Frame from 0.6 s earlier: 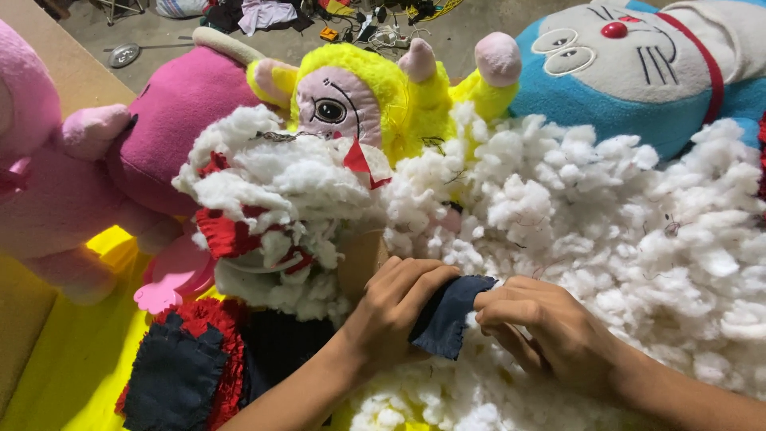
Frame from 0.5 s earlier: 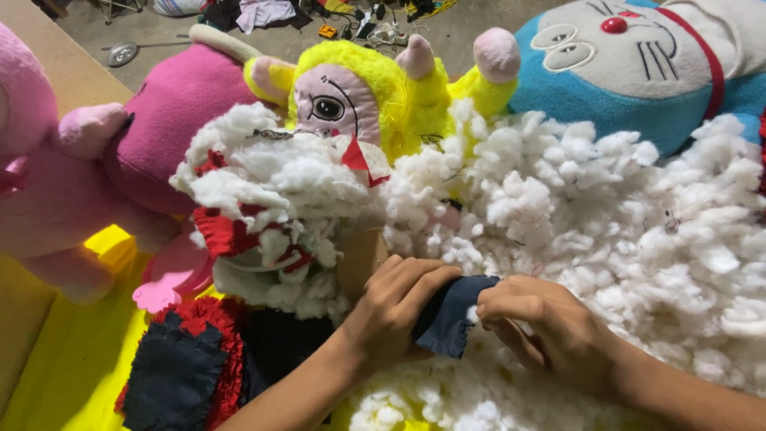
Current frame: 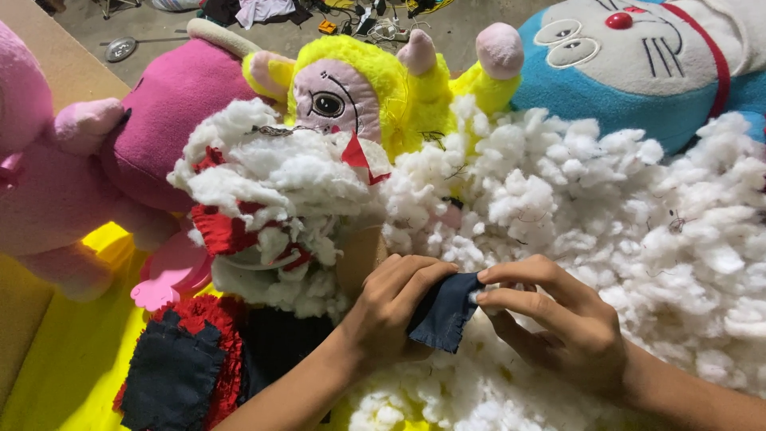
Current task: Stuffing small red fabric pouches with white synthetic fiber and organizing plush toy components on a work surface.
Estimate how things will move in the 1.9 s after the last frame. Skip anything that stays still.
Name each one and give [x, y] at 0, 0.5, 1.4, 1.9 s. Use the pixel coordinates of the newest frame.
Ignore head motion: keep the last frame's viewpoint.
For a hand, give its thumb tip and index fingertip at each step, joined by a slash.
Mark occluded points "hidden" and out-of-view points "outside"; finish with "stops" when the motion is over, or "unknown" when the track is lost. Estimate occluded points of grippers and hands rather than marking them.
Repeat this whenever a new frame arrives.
small navy fabric pouch: [444, 311] [447, 319] [440, 321] [445, 332]
left hand: [441, 330]/[455, 269] [444, 329]/[466, 273] [452, 323]/[464, 277] [448, 312]/[463, 288]
right hand: [491, 313]/[484, 297] [485, 314]/[478, 300] [478, 344]/[477, 288] [465, 373]/[460, 263]

